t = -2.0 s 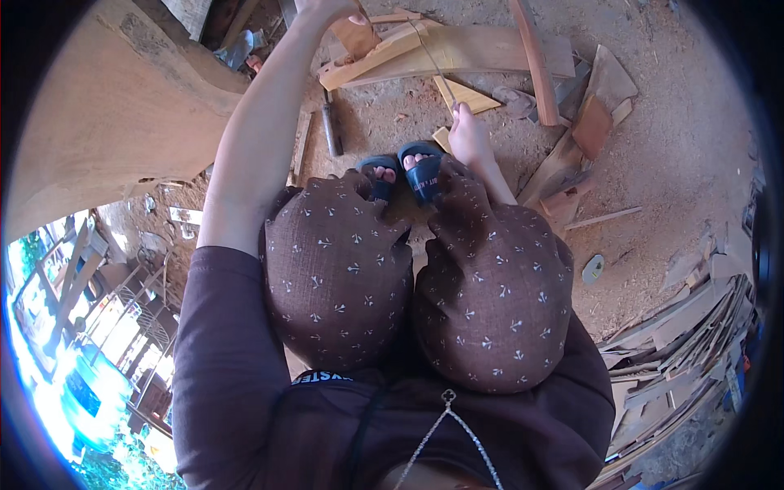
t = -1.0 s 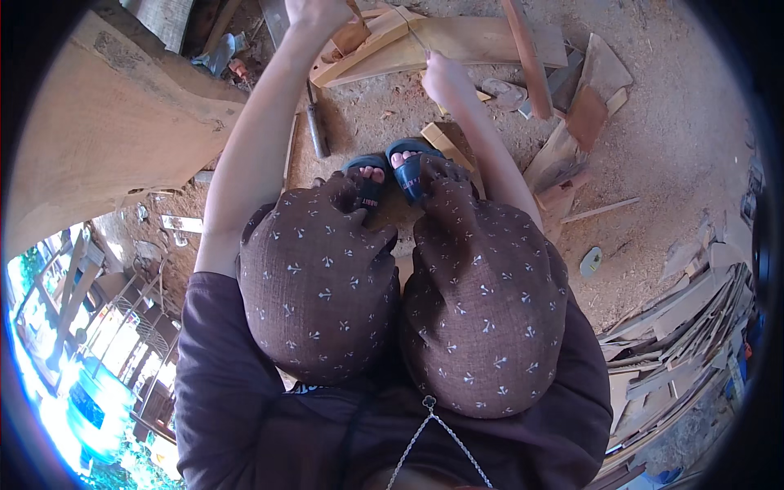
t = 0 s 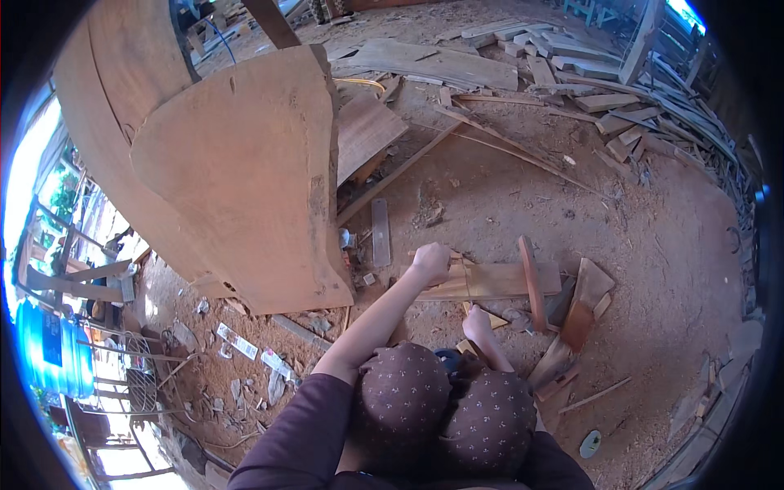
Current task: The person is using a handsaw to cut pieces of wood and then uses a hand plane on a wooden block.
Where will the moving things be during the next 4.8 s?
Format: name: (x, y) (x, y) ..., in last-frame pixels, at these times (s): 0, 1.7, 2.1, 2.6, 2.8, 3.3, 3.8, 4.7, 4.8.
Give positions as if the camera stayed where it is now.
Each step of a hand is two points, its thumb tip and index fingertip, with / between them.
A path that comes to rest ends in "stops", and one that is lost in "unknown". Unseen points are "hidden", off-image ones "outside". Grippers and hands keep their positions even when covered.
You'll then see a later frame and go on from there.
thin metal saw blade: (467, 282) (464, 300) stops
brown wooden hand plane: (436, 272) (433, 290) (431, 280) stops
left hand: (444, 272)/(441, 262) (448, 293)/(440, 295) (440, 283)/(436, 284) (443, 286)/(437, 287) stops
right hand: (470, 314)/(471, 311) (471, 329)/(470, 323) (472, 324)/(473, 326) (469, 331)/(470, 328) (469, 321)/(470, 319) (463, 323)/(466, 323) stops

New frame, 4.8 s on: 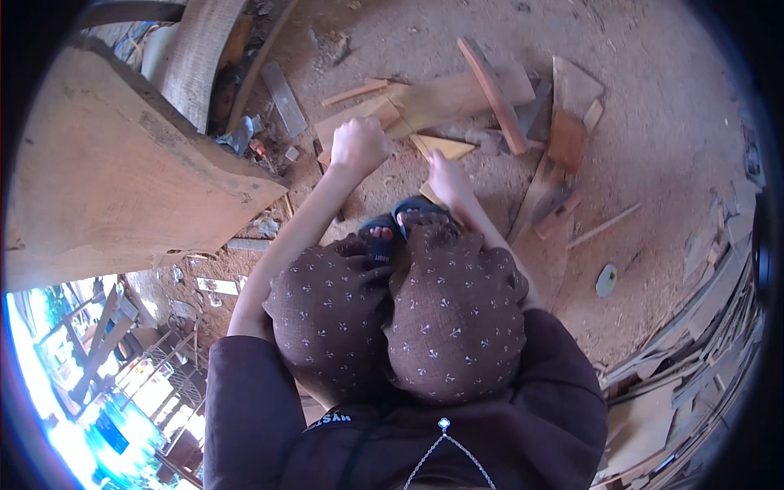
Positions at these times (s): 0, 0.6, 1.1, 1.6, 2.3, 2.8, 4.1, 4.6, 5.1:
thin metal saw blade: (414, 130) (412, 125) (407, 114) (407, 116) hidden hidden (403, 119) (410, 124) (409, 125)
brown wooden hand plane: (360, 132) (365, 126) (367, 119) (363, 114) hidden hidden (364, 109) (370, 109) (362, 106)
left hand: (381, 135)/(374, 134) (393, 136)/(387, 133) (374, 130)/(373, 122) (370, 122)/(366, 118) (378, 112)/(370, 111) (388, 107)/(380, 104) (366, 113)/(364, 111) (368, 113)/(369, 110) (368, 115)/(362, 108)
right hand: (432, 165)/(431, 160) (432, 150)/(433, 146) (417, 149)/(418, 143) (421, 145)/(421, 145) (411, 124)/(412, 124) (419, 106)/(424, 109) (417, 154)/(420, 153) (423, 155)/(424, 156) (424, 168)/(428, 164)

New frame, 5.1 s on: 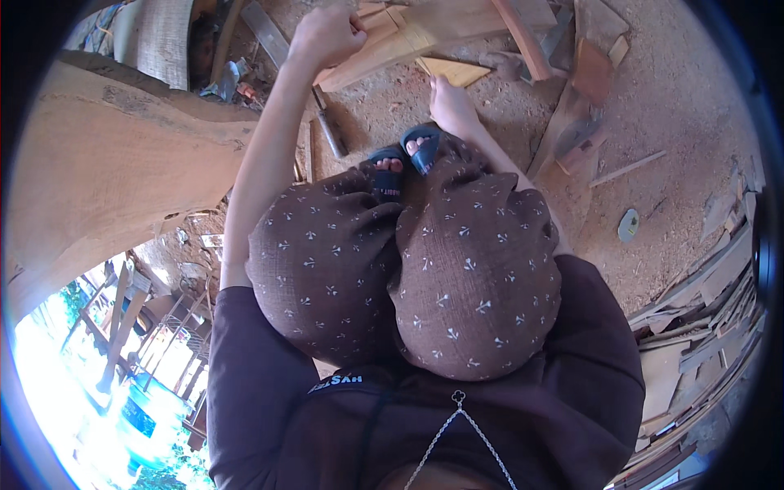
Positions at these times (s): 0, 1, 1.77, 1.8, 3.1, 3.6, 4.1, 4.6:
thin metal saw blade: (413, 47) (416, 31) (405, 17) (409, 17) (428, 3) (429, 1) (418, 9) (410, 7)
light wooden block with slot: (372, 34) (372, 34) (372, 34) (372, 34) (365, 30) (340, 32) (348, 55) (310, 38)
brown wooden hand plane: (355, 28) hidden (346, 56) (350, 55) (334, 30) (299, 11) (321, 34) (321, 34)
left hand: (363, 36)/(356, 30) (383, 42)/(370, 43) (393, 50)/(387, 46) (395, 51)/(389, 46) (353, 66)/(325, 48) (307, 59)/(303, 57) (302, 65)/(320, 77) (276, 70)/(309, 69)
right hand: (434, 92)/(438, 88) (425, 60)/(428, 56) (427, 51)/(429, 49) (428, 51)/(430, 49) (456, 47)/(457, 53) (452, 42)/(454, 49) (446, 53)/(448, 55) (440, 52)/(442, 55)

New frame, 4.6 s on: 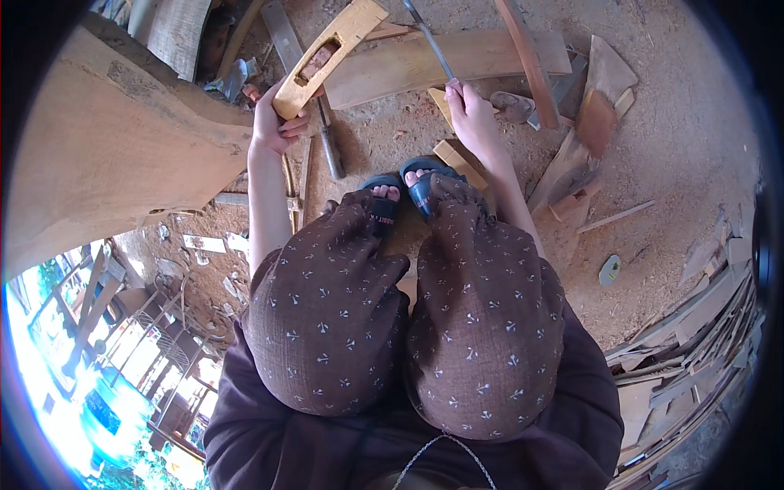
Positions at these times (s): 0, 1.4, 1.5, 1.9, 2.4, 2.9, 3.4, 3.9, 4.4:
thin metal saw blade: (429, 39) (437, 41) (437, 41) (413, 60) (408, 68) (416, 76) (410, 65) (424, 81) (412, 69)
light wooden block with slot: (328, 56) (353, 68) (356, 69) (363, 82) (359, 82) (365, 80) stops
left hand: (284, 82)/(317, 86) (295, 76)/(322, 91) (301, 77)/(324, 92) (327, 94)/(307, 107) (388, 80)/(366, 48) (389, 83)/(374, 60) unknown
right hand: (451, 90)/(451, 91) (454, 90)/(455, 91) (455, 90)/(458, 92) (440, 109)/(446, 108) (433, 114)/(444, 115) (445, 132)/(453, 132) (440, 108)/(448, 111) (455, 129)/(463, 131) (431, 112)/(441, 113)

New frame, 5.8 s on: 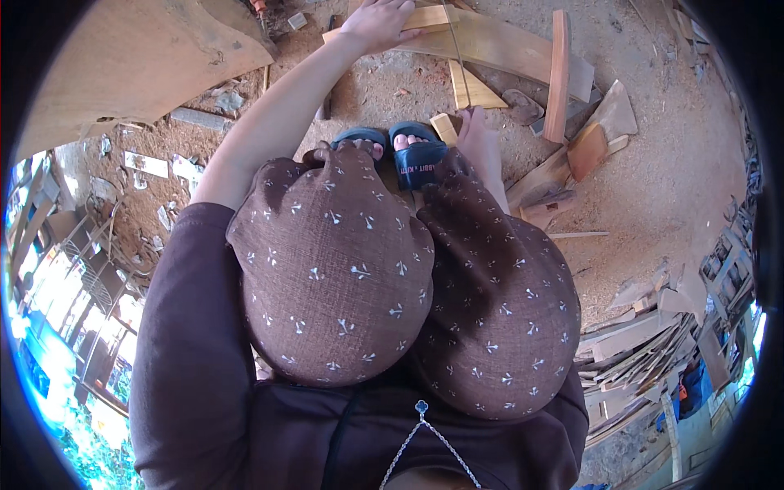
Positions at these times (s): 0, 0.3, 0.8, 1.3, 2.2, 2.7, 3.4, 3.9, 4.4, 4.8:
thin metal saw blade: (458, 56) (452, 27) (452, 28) (451, 28) (452, 27) (458, 27) (449, 44) (453, 53) (457, 45) (456, 31)
left hand: (415, 31)/(406, 2) (415, 32)/(406, 2) (419, 33)/(413, 2) (416, 33)/(409, 3) (415, 30)/outside (423, 33)/(415, 3) (412, 35)/(406, 7) (416, 36)/(408, 7) (426, 43)/(423, 12) (420, 34)/(415, 4)
right hand: (464, 114)/(469, 115) (455, 69)/(459, 72) (455, 72)/(460, 75) (453, 68)/(458, 71) (450, 55)/(456, 60) (455, 55)/(459, 60) (451, 96)/(455, 102) (454, 107)/(459, 111) (453, 84)/(457, 90) (451, 60)/(456, 66)

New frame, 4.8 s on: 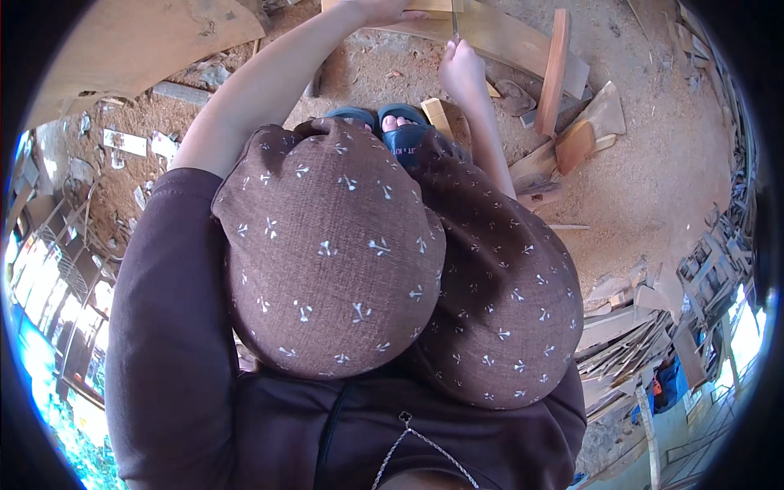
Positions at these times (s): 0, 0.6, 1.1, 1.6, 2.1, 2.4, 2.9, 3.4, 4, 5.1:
thin metal saw blade: (454, 18) (453, 28) (453, 26) (449, 22) (450, 20) (455, 13) (453, 17) (460, 9) (454, 15) (488, 11)
light wooden block with slot: (398, 6) (396, 7) (395, 5) (392, 2) (393, 3) outside outside outside (397, 2) outside
left hand: (417, 19)/outside (418, 21)/outside (417, 16)/outside (414, 16)/outside (415, 17)/outside (419, 14)/outside (416, 14)/outside (427, 12)/outside (423, 15)/outside (429, 2)/outside
right hand: (447, 46)/(451, 52) (447, 67)/(452, 71) (450, 63)/(453, 70) (447, 61)/(449, 68) (447, 68)/(450, 76) (457, 48)/(458, 58) (453, 53)/(456, 63) (458, 36)/(461, 44) (452, 42)/(456, 51) (517, 52)/(514, 60)

